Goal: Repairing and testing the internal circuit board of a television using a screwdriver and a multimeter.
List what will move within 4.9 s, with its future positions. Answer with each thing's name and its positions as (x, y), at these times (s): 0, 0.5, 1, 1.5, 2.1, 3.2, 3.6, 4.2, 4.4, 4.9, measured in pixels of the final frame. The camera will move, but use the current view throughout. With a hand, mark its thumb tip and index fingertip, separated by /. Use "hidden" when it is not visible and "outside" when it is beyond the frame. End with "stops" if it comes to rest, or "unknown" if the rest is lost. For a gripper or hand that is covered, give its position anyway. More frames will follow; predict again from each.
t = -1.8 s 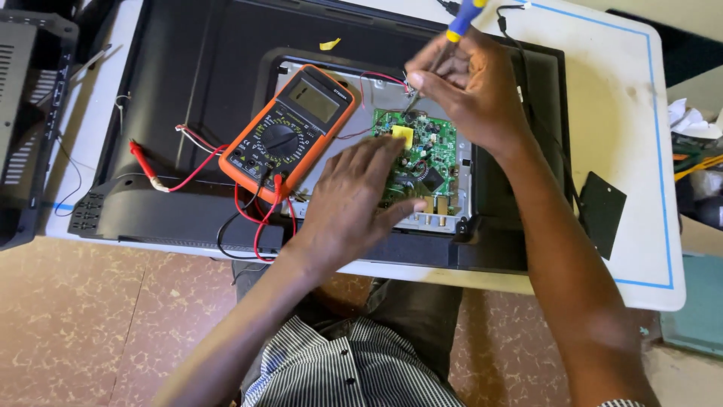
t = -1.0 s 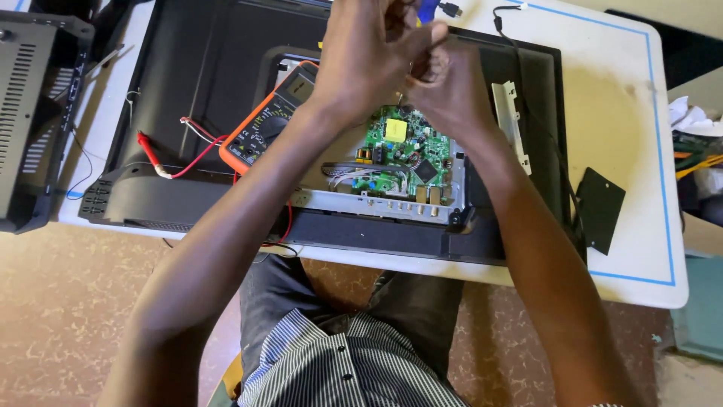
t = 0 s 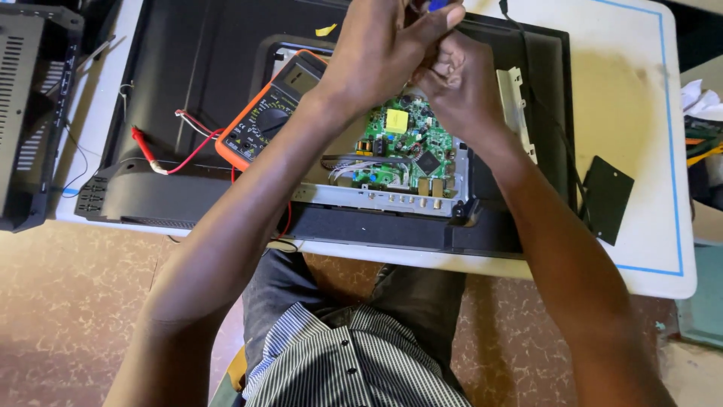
blue and yellow screwdriver: (434, 9) (547, 34) (471, 150) (474, 153) (475, 149) (326, 152) (330, 155) (334, 156) (330, 159) (329, 149)
orange multimeter with leads: (271, 113) (271, 113) (271, 113) (271, 113) (271, 113) (271, 113) (278, 115) (284, 100) (306, 92) (320, 89)
left hand: (458, 12)/(413, 41) (390, 169)/(382, 131) (324, 190)/(332, 186) (298, 192)/(327, 162) (285, 202)/(273, 176) (280, 211)/(283, 196) (288, 219)/(286, 198) (267, 193)/(286, 170) (280, 189)/(305, 166) (286, 188)/(316, 152)
right hand: (411, 68)/(415, 63) (498, 68)/(512, 53) (455, 206)/(484, 192) (455, 202)/(486, 195) (452, 206)/(475, 191) (319, 190)/(321, 177) (322, 184)/(323, 179) (323, 183)/(343, 201) (329, 188)/(351, 203) (354, 171)/(338, 168)

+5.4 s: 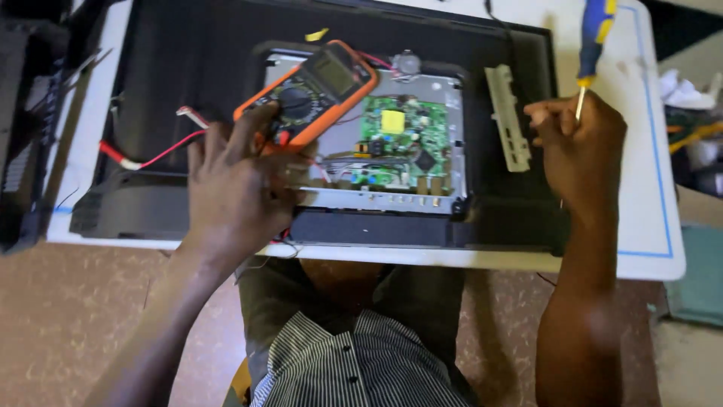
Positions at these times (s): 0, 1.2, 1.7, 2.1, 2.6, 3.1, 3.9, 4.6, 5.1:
blue and yellow screwdriver: (585, 79) (566, 108) (509, 75) (490, 75) (493, 67) (483, 71) (488, 69) (480, 77) (483, 77)
slotted metal side bracket: (507, 118) (463, 135) (453, 141) (447, 150) (447, 151) (445, 149) (445, 149) (441, 143) (446, 139)
left hand: (299, 198)/(307, 162) (464, 185)/(463, 150) (457, 176)/(481, 143) (478, 206)/(465, 181) (476, 202)/(468, 189) (476, 200)/(470, 183) (467, 201)/(471, 163) (470, 198)/(473, 153) (466, 197)/(473, 151)
right hand: (536, 113)/(552, 131) (510, 143)/(546, 161) (493, 132)/(477, 92) (464, 133)/(470, 102) (465, 111)/(504, 108) (461, 124)/(469, 91) (461, 126)/(473, 88) (461, 149)/(466, 86) (464, 149)/(467, 84)

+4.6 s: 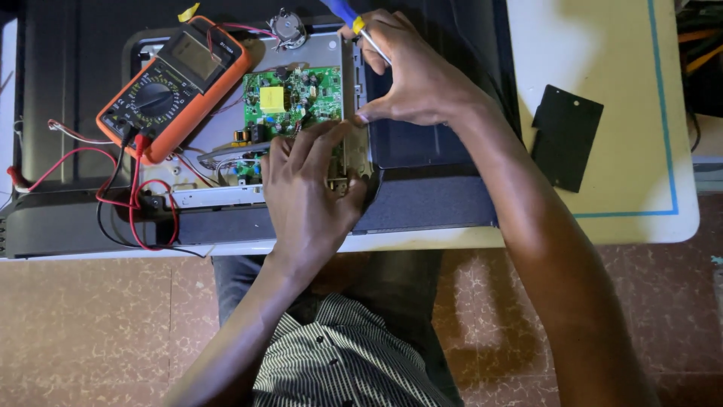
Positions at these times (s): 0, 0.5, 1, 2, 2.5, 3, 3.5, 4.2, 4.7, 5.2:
blue and yellow screwdriver: (357, 24) (357, 23) (351, 26) (369, 29) (382, 12) (387, 4) (374, 14) (353, 88) stops
left hand: (356, 178)/(346, 123) (352, 176)/(346, 122) (355, 176)/(347, 120) (355, 173)/(349, 122) (351, 169)/(347, 121) (351, 169)/(344, 119) (355, 170)/(342, 123) (259, 187)/(250, 172) (253, 191)/(247, 172) (133, 210)/(149, 180)
right hand: (359, 117)/(344, 39) (360, 117)/(342, 37) (358, 116)/(378, 67) (360, 109)/(352, 45) (363, 64)/(398, 63) (357, 46)/(396, 33) (362, 81)/(359, 50) (354, 177)/(382, 129) (350, 176)/(381, 126) (358, 173)/(372, 119)

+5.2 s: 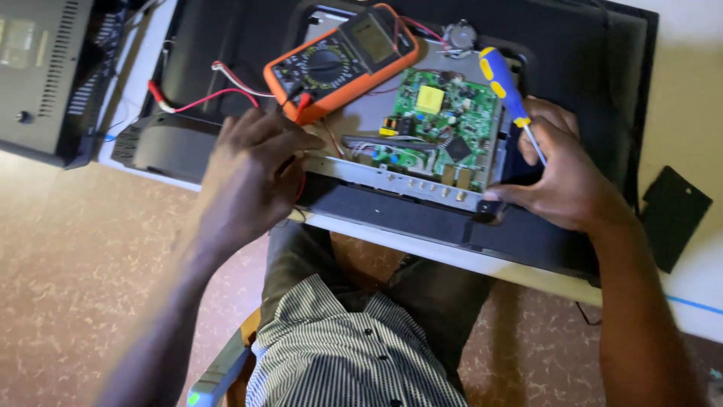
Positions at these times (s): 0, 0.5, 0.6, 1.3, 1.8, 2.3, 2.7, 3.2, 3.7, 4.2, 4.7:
blue and yellow screwdriver: (521, 119) (523, 118) (524, 118) (572, 166) (582, 152) (586, 153) (566, 124) (530, 100) (621, 128) (645, 130) (658, 193)
slotted metal side bracket: (496, 145) (494, 141) (496, 142) (500, 129) stops
left hand: (297, 167)/(322, 145) (288, 160)/(303, 151) (311, 171)/(326, 164) (353, 159)/(359, 150) (372, 143)/(397, 135) (386, 151)/(396, 117) (383, 148)/(392, 111) (289, 77)/(293, 61) (442, 27)/(441, 31) (460, 24)/(449, 22) (404, 164)/(391, 154)
right hand: (488, 196)/(523, 151) (490, 198)/(526, 163) (490, 196)/(514, 142) (508, 190)/(533, 200) (521, 169)/(553, 203) (522, 169)/(552, 201) (499, 169)/(524, 116) (492, 175)/(522, 97) (552, 147)/(575, 169) (622, 141)/(590, 145) (583, 194)/(634, 167)

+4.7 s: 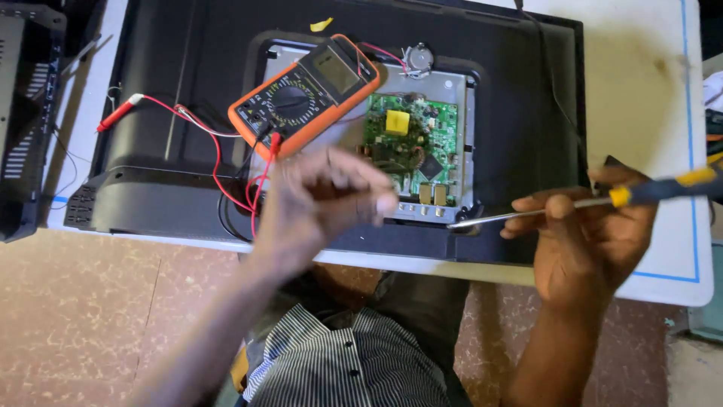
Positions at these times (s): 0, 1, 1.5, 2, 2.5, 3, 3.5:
blue and yellow screwdriver: (621, 197) (575, 272) (580, 249) (494, 160) (452, 143) (434, 132) (430, 125)
small screw: hidden (382, 229) (392, 216) (378, 177) (373, 177) hidden hidden
left hand: (394, 200)/(380, 192) (381, 241)/(373, 216) (384, 240)/(371, 191) (370, 208)/(362, 164) (370, 206)/(361, 166) (367, 206)/(360, 170) (396, 191)/(379, 167)
right hand: (558, 204)/(597, 175) (560, 276)/(546, 293) (544, 230)/(555, 231) (461, 149)/(473, 149) (407, 167)/(401, 160) (399, 163)/(387, 159) (388, 162)/(420, 161)

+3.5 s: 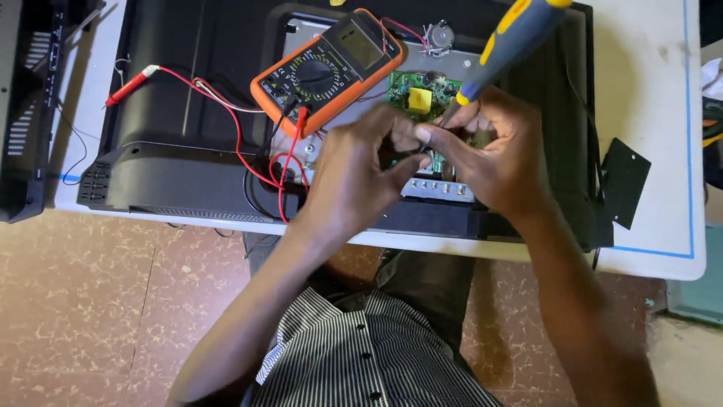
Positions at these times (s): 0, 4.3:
blue and yellow screwdriver: (465, 96) (381, 64)
left hand: (428, 164)/(414, 139) (351, 167)/(357, 178)
right hand: (420, 135)/(453, 133) (526, 201)/(496, 234)

